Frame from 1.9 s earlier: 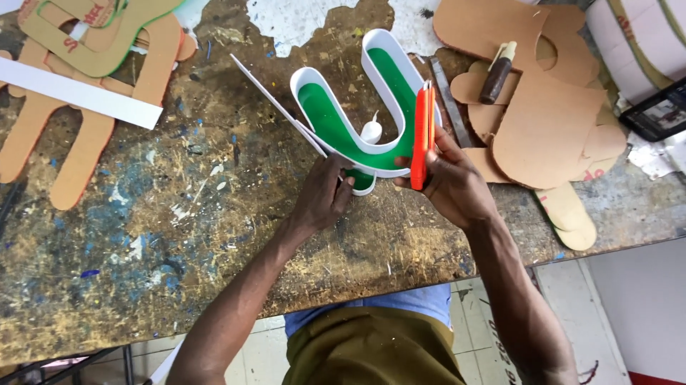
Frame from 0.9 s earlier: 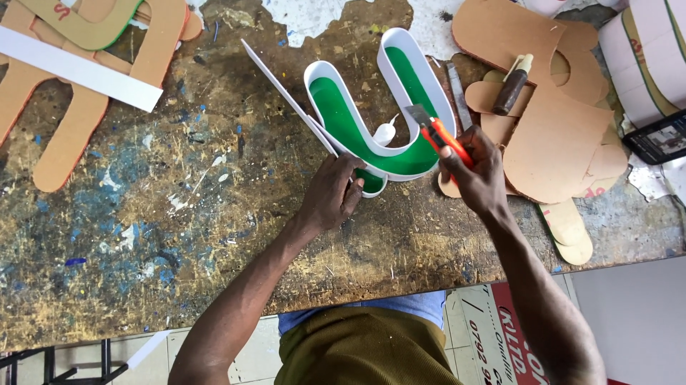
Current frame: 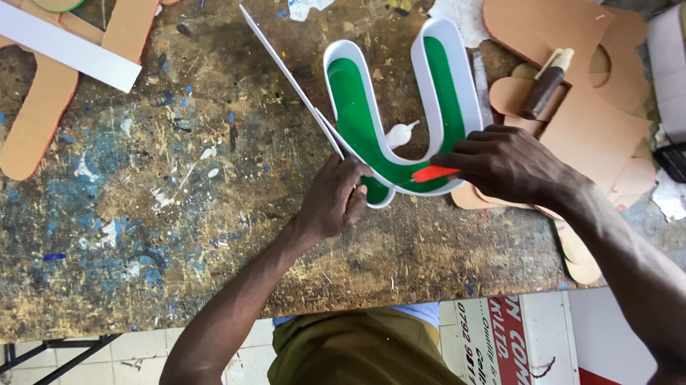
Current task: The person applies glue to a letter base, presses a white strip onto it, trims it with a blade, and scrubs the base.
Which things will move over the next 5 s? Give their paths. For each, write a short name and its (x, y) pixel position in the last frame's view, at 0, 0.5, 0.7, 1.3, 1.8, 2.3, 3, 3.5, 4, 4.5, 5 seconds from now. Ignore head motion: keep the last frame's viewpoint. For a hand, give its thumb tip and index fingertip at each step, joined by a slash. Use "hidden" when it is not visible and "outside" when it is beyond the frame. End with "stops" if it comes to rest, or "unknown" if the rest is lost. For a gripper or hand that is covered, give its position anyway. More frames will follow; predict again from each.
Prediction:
green U-shaped letter with white edging: (397, 171) (393, 167) (391, 165) (390, 167) (392, 167) (376, 158) (445, 141) (400, 180) stops
orange utility knife: (437, 172) (432, 177) (432, 178) (427, 181) (429, 177) (407, 157) (403, 161) (493, 148) (507, 138) (540, 95) (501, 88)
short white strip offcut: (352, 150) (352, 150) (352, 150) (352, 150) (352, 150) (352, 150) (347, 153) outside stops
left hand: (363, 189)/(366, 182) (363, 187)/(367, 180) (362, 186)/(366, 177) (363, 191)/(367, 167) (362, 187)/(364, 169) (363, 188)/(364, 176) (365, 201)/(375, 185) (365, 196)/(364, 190) (366, 190)/(367, 186) (368, 194)/(366, 191) (368, 194)/(365, 192)
right hand: (463, 173)/(431, 162) (468, 170)/(430, 161) (472, 172)/(440, 168) (465, 179)/(446, 176) (463, 175)/(442, 169) (395, 179)/(408, 149) (383, 193)/(395, 176) (469, 145)/(465, 132) (506, 129)/(489, 103) (558, 73)/(532, 79) (489, 89)/(498, 68)

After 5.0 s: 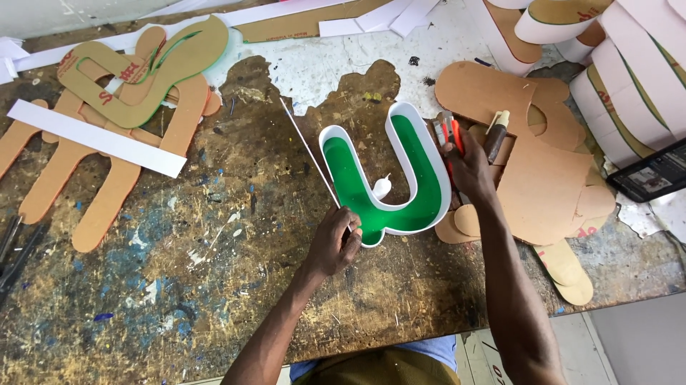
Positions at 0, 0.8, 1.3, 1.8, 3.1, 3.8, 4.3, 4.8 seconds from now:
green U-shaped letter with white edging: (386, 218) (383, 206) (375, 193) (379, 191) (376, 190) stops
orange utility knife: (453, 141) (441, 153) stops
left hand: (359, 231)/(357, 231) (362, 230)/(360, 226) (348, 225)/(370, 210) (350, 215)/(352, 206) (360, 216)/(351, 207) (352, 222)/(353, 221) stops
right hand: (445, 143)/(450, 128) (406, 166)/(410, 153) (408, 174)/(401, 170) (368, 215)/(375, 215) (398, 184)/(408, 155) (394, 184)/(390, 152) (395, 189)/(384, 159) (389, 187)/(382, 167)

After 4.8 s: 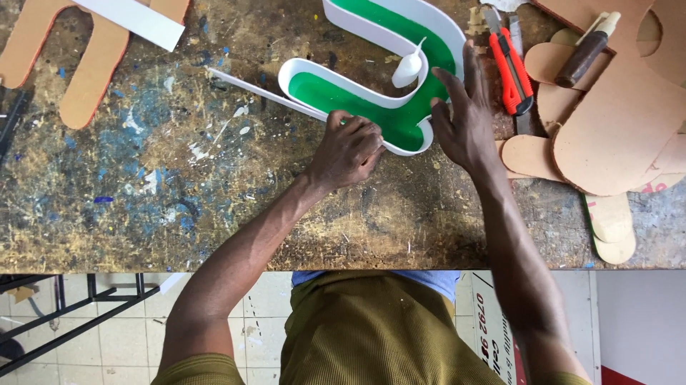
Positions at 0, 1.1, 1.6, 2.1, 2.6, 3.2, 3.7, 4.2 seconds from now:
green U-shaped letter with white edging: (416, 107) (414, 105) (418, 99) (405, 104) (409, 96) (400, 96) (422, 66) (426, 84)
small white glue bottle: (407, 70) (407, 70) (407, 70) (400, 63) (418, 42) (396, 59) (421, 56) (414, 56)
left hand: (380, 145)/(379, 141) (360, 127)/(369, 131) (366, 139)/(364, 142) (367, 136)/(371, 130) (368, 125)/(367, 128) (369, 123)/(370, 123) (371, 131)/(363, 135) (365, 137)/(367, 139)
right hand: (438, 101)/(436, 72) (398, 146)/(399, 141) (393, 146)/(400, 130) (410, 78)/(404, 52) (427, 55)/(441, 6) (396, 69)/(427, 53) (416, 78)/(437, 51) (406, 94)/(413, 74)

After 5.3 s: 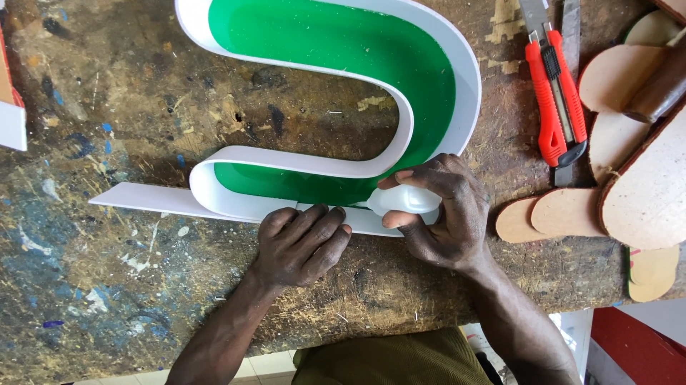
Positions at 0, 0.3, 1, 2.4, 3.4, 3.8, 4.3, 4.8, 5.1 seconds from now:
green U-shaped letter with white edging: (424, 139) (425, 141) (423, 141) (407, 161) (401, 163) (397, 180) (393, 191) (398, 174) (402, 176)
small white glue bottle: (403, 200) (402, 201) (419, 198) (533, 131) (502, 136) stops
left hand: (351, 233)/(348, 233) (351, 236)/(348, 233) (349, 233)/(349, 231) (348, 207)/(345, 220) (346, 221)/(332, 217) (340, 226)/(327, 220) (340, 230)/(329, 227) (329, 224)/(334, 234) (329, 222)/(333, 233)
right hand: (383, 220)/(399, 177) (380, 220)/(394, 178) (400, 216)/(405, 176) (567, 141)/(587, 121) (382, 258)/(388, 214) (391, 230)/(409, 224) (391, 233)/(411, 234) (385, 223)/(402, 217) (382, 235)/(405, 215)

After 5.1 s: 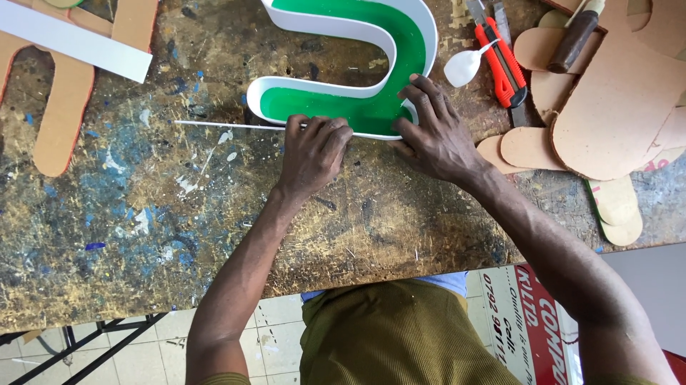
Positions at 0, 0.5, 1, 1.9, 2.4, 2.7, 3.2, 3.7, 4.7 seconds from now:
left hand: (347, 134)/(350, 135) (348, 131)/(347, 139) (348, 132)/(346, 140) (349, 133)/(348, 138) (349, 134)/(346, 138) (353, 133)/(348, 135) (353, 135)/(347, 137) (351, 133)/(347, 137) (291, 127)/(302, 127)
right hand: (386, 138)/(403, 125) (400, 136)/(405, 124) (394, 140)/(403, 125) (390, 140)/(393, 115) (384, 140)/(394, 114) (385, 138)/(390, 113) (403, 142)/(390, 109) (393, 139)/(396, 116) (393, 141)/(396, 119)

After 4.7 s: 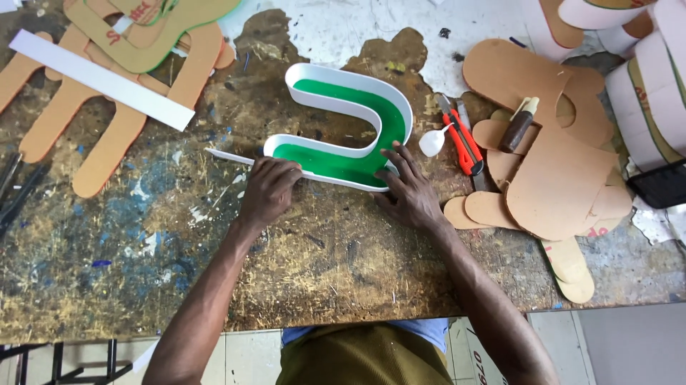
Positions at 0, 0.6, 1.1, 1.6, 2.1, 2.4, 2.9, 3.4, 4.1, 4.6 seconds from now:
green U-shaped letter with white edging: (383, 148) (385, 140) (385, 134) (393, 127) stops
orange utility knife: (461, 139) (457, 127) (463, 130) (423, 179) (382, 193) (378, 197) (373, 197) stops
left hand: (292, 175)/(302, 176) (304, 180)/(318, 177) (313, 180)/(319, 181) (335, 184)/(344, 182) (341, 187)/(355, 181) stops
right hand: (373, 191)/(376, 174) (455, 145)/(466, 131) (456, 145)/(477, 118) (411, 173)/(424, 157) (378, 193)/(376, 184) (371, 210)/(377, 184) (369, 208)/(371, 182) stops

